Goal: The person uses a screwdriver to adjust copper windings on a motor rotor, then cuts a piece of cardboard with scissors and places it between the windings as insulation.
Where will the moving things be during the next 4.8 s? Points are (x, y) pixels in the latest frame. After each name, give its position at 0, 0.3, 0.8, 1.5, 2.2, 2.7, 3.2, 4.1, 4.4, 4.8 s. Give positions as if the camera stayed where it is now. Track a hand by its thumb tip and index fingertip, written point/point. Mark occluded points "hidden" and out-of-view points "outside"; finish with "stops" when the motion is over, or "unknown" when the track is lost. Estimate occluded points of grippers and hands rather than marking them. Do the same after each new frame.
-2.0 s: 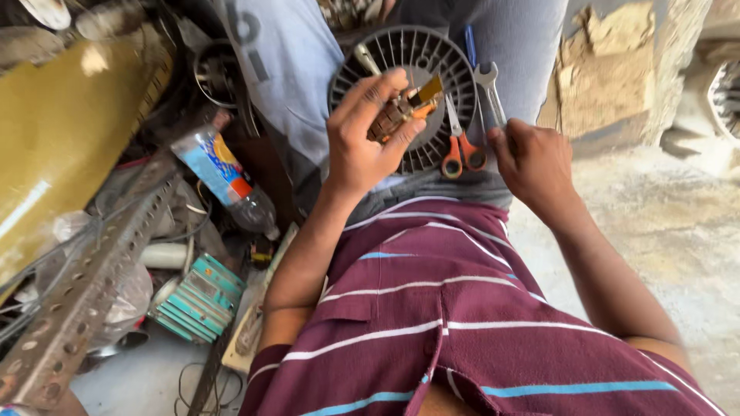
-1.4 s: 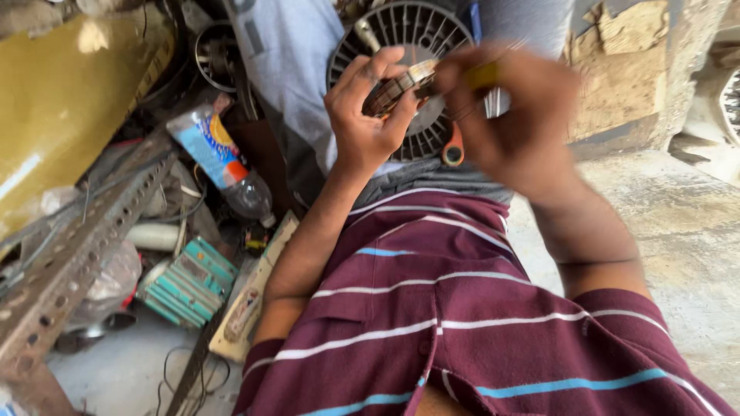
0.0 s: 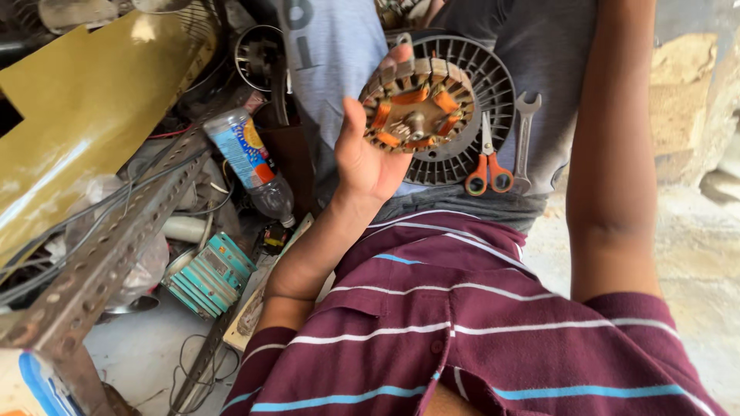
motor rotor with copper windings and shaft: (416, 106) (411, 92) (415, 92) (396, 119) (404, 101) (429, 98) (429, 89) (418, 86) stops
orange-handled scissors: (488, 159) (488, 159) (485, 148) (483, 142) (489, 137) (494, 140) (493, 140) (469, 123) (466, 117) (466, 117)
left hand: (346, 101)/(394, 64) (336, 81)/(398, 57) (366, 89)/(393, 44) (332, 112)/(386, 79) (346, 107)/(384, 72) (406, 97)/(410, 50) (405, 94)/(400, 53) (386, 101)/(395, 59) (386, 102)/(401, 63) (387, 100)/(404, 60)

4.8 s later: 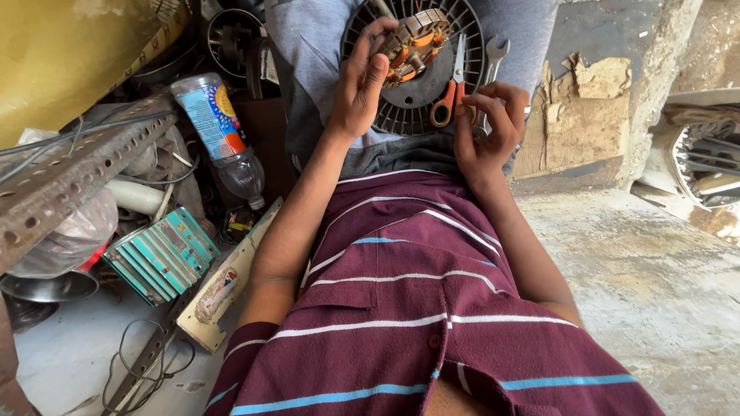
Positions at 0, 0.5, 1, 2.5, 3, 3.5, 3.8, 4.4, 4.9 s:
motor rotor with copper windings and shaft: (413, 47) (411, 46) (413, 38) (406, 38) (423, 32) (431, 66) (439, 51) (437, 71) (440, 76)
orange-handled scissors: (457, 87) (457, 87) (471, 73) hidden hidden hidden hidden hidden hidden
left hand: (381, 59)/(398, 22) (379, 59)/(398, 21) (379, 51)/(394, 16) (372, 51)/(394, 34) (392, 49)/outside (451, 92)/(441, 13) (422, 48)/outside (438, 92)/(425, 44) (432, 99)/(419, 61)
right hand: (462, 103)/(468, 98) (471, 63)/(478, 61) (459, 117)/(471, 91) unknown

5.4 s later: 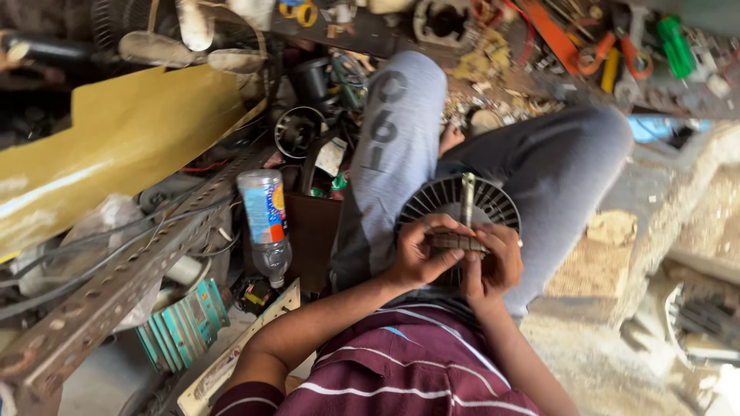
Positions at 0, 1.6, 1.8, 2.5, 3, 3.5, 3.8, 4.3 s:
motor rotor with copper windings and shaft: (460, 240) (433, 213) stops
large yellow printed insulation sheet: (121, 139) (121, 139) (172, 122) (157, 133) (164, 81) (181, 80) (162, 69) (211, 180)
left hand: (459, 253)/(456, 227) (136, 92)/(152, 93) (133, 85)/(149, 88) (126, 79)/(132, 83) (137, 115)/(106, 116) (227, 132)/(207, 107) (181, 172)/(170, 124) (62, 233)/(45, 149)
right hand: (471, 248)/(480, 235) (579, 229)/(567, 213) (566, 221)/(557, 210) (551, 220)/(541, 214) (524, 221)/(514, 220) (507, 247)/(506, 243) (515, 237)/(514, 235) (530, 236)/(525, 235)

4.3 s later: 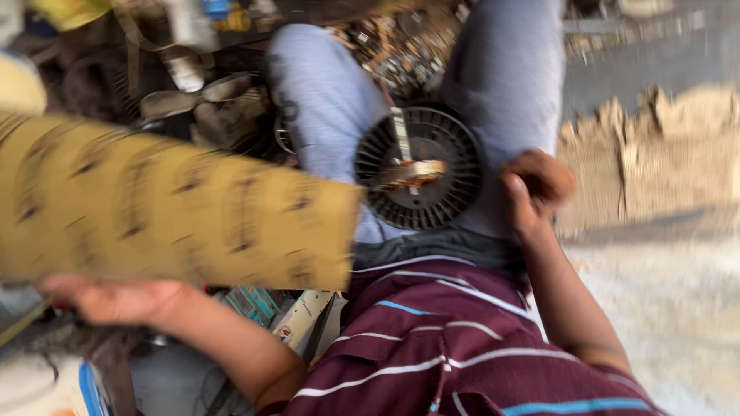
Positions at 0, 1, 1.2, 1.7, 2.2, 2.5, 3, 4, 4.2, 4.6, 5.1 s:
large yellow printed insulation sheet: (173, 208) (220, 181) (266, 180) (182, 211) (240, 194) (232, 199) (213, 177) (311, 101) (324, 107) (343, 117) (348, 127)
left hand: (62, 280)/(35, 222) (183, 221)/(159, 192) (236, 204)/(225, 180) (174, 233)/(126, 216) (175, 234)/(158, 201) (184, 243)/(162, 215) (221, 230)/(184, 194) (373, 132)/(374, 120) (381, 141)/(383, 134) (383, 160)/(381, 151) (383, 164)/(383, 158)
right hand: (510, 175)/(510, 174) (344, 243)/(335, 191) (354, 253)/(350, 190) (362, 245)/(368, 180) (407, 204)/(365, 183) (365, 252)/(381, 180) (370, 204)/(417, 135) (518, 48)/(509, 29) (527, 64)/(520, 32) (544, 112)/(542, 28) (550, 122)/(542, 35)

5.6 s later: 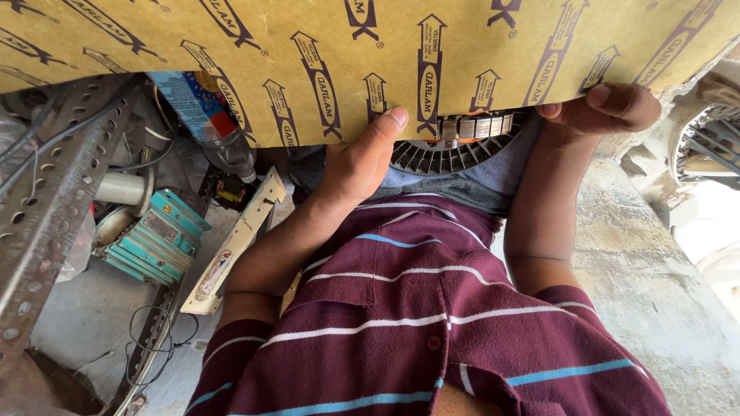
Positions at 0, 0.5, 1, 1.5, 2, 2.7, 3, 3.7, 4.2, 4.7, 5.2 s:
large yellow printed insulation sheet: (353, 60) (361, 64) (364, 62) (361, 64) (345, 50) (316, 123) (158, 198) (164, 186) (253, 159) (314, 134) (283, 114)
left hand: (395, 121)/(394, 101) (403, 119)/(404, 108) (404, 117)/(408, 106) (403, 117)/(406, 100) (387, 107)/(387, 86) (267, 188)/(212, 133) (99, 283)/outside (93, 272)/(50, 226) (135, 252)/(60, 175) (123, 197)/(63, 109) (23, 280)/(26, 245)
right hand: (605, 99)/outside (606, 100)/outside (605, 99)/outside (603, 100)/outside (657, 63)/(669, 0) (666, 136)/(721, 32) (453, 213)/(435, 135) (424, 216)/(393, 160) (454, 183)/(475, 137) (462, 172)/(479, 129) (537, 145)/(555, 116)

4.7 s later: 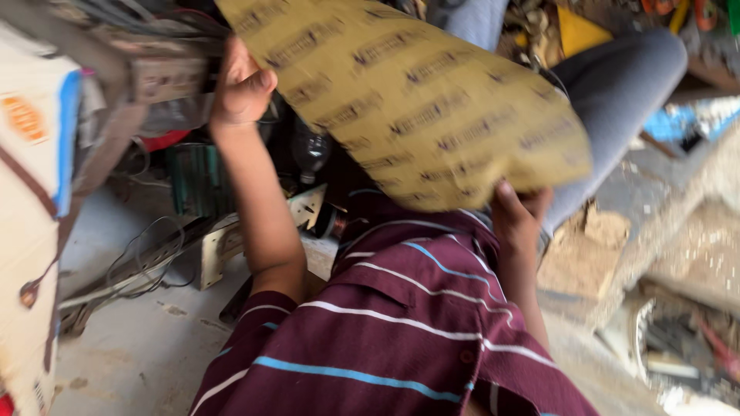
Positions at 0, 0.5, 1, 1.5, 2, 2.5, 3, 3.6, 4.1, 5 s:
large yellow printed insulation sheet: (416, 104) (428, 60) (468, 50) outside (454, 0) outside (388, 92) (395, 56) (406, 39) (396, 30)
left hand: (266, 80)/(261, 9) (227, 63)/(230, 50) (214, 23)/(177, 12) (271, 64)/outside (316, 108)/(324, 68) (335, 83)/(335, 42) (489, 193)/(488, 193) (491, 123)/(493, 98) (520, 119)/(512, 92) (479, 114)/(469, 98)
right hand: (504, 186)/(524, 160) (567, 182)/(585, 163) (661, 199)/(725, 181) (739, 183)/outside (656, 74)/outside (455, 59)/(460, 13) (472, 115)/(476, 84) (481, 132)/(488, 116) (536, 133)/(546, 131) outside

